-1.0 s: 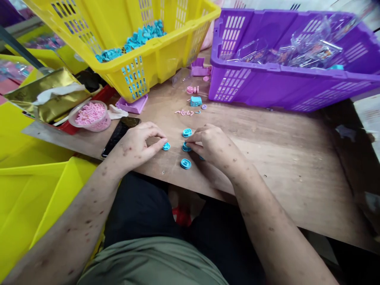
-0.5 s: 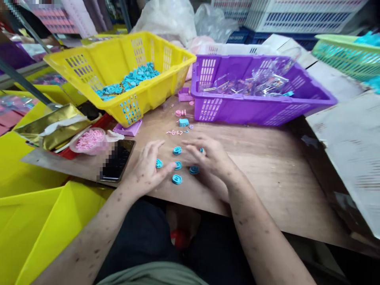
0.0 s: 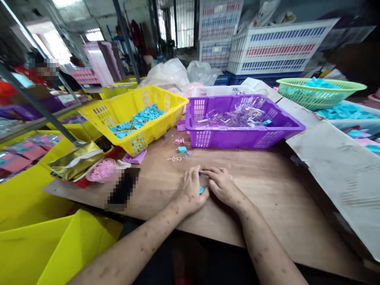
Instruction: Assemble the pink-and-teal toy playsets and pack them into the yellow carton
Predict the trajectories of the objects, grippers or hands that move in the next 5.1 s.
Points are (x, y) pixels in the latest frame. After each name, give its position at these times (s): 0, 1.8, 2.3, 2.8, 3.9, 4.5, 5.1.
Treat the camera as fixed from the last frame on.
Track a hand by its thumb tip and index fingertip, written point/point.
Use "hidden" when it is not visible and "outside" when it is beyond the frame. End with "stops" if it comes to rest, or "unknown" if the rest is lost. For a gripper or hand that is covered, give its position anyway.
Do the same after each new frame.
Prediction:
small round blue toy piece: (201, 190) (186, 187) stops
small round blue toy piece: hidden (215, 171) (223, 185) (213, 221) (182, 196) (184, 194) (177, 196)
small round blue toy piece: hidden hidden hidden hidden (171, 192) (175, 191) (162, 193)
left hand: (206, 190)/(202, 168) (158, 143)/(150, 150) unknown
right hand: (211, 180)/(200, 173) (212, 175)/(208, 168) (217, 187)/(214, 178) (208, 227)/(204, 213) (179, 198)/(179, 194) (181, 197)/(180, 191) (179, 198)/(175, 192)

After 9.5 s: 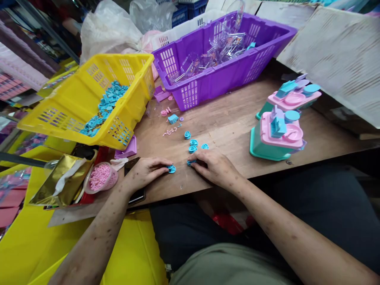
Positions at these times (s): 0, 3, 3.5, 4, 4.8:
pink-and-teal toy playset: (277, 135) (277, 135) (281, 138) (219, 145) (218, 149)
pink-and-teal toy playset: (290, 98) (290, 98) (290, 98) (266, 129) (262, 141)

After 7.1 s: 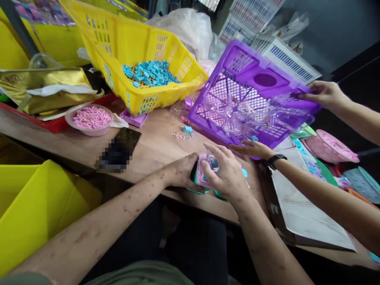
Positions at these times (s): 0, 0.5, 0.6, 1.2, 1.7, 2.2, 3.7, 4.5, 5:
pink-and-teal toy playset: (203, 174) (202, 173) (202, 172) (203, 173) (204, 174) hidden (201, 181) (202, 168) (168, 151)
pink-and-teal toy playset: (229, 187) (229, 187) (229, 187) (229, 187) (229, 187) (229, 187) (229, 187) (229, 187) (212, 184)
clear plastic lid: (208, 167) (206, 167) (205, 166) (200, 168) (201, 168) (205, 168) (206, 175) (203, 164) (170, 142)
left hand: (205, 192)/(208, 157) (205, 191)/(207, 159) (205, 192)/(206, 159) (205, 193)/(206, 160) (199, 157)/(204, 159) unknown
right hand: (202, 161)/(201, 146) (203, 163)/(201, 146) (203, 163)/(200, 146) (208, 158)/(198, 147) (208, 159)/(201, 147) (206, 159)/(200, 147) (206, 156)/(209, 150) (211, 145)/(204, 143) (241, 175)/(233, 167)

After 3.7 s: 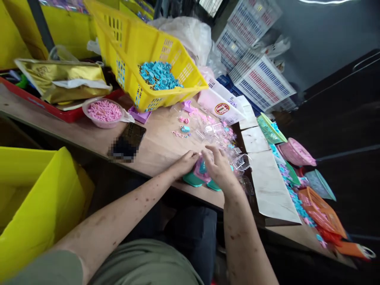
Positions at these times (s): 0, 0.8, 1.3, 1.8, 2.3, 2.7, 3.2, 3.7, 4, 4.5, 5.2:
pink-and-teal toy playset: (198, 172) (201, 161) (171, 145) stops
pink-and-teal toy playset: (214, 184) (214, 184) (211, 173) (200, 172) (201, 173) (203, 175) (208, 174) (209, 174) (210, 174) (210, 174) (212, 172)
clear plastic lid: (203, 166) (202, 158) (173, 137) stops
clear plastic lid: hidden hidden (225, 150) (224, 159) (234, 170) (215, 168) (216, 165) stops
left hand: (198, 152)/(200, 155) (196, 178)/(196, 147) (200, 190)/(208, 154) (201, 182)/(205, 153) (201, 184)/(205, 154) (201, 186)/(207, 155) (204, 188)/(208, 155) (205, 188)/(208, 156) (204, 188)/(208, 157) (206, 189)/(209, 159) (206, 163)/(208, 159)
right hand: (204, 151)/(206, 147) (209, 142)/(203, 140) (229, 168)/(223, 162) (224, 163)/(222, 161) (228, 176)/(236, 170) (227, 157)/(222, 152) (219, 158)/(217, 147) (209, 165)/(207, 150) stops

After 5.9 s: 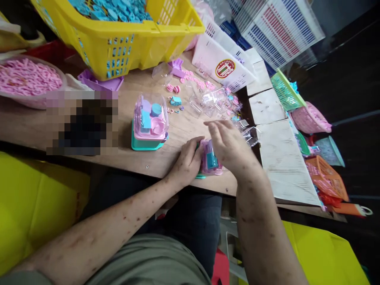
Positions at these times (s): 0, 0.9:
left hand: (203, 146)/(206, 140) (181, 135)/(186, 135)
right hand: (214, 122)/(203, 127) (204, 158)/(225, 137)

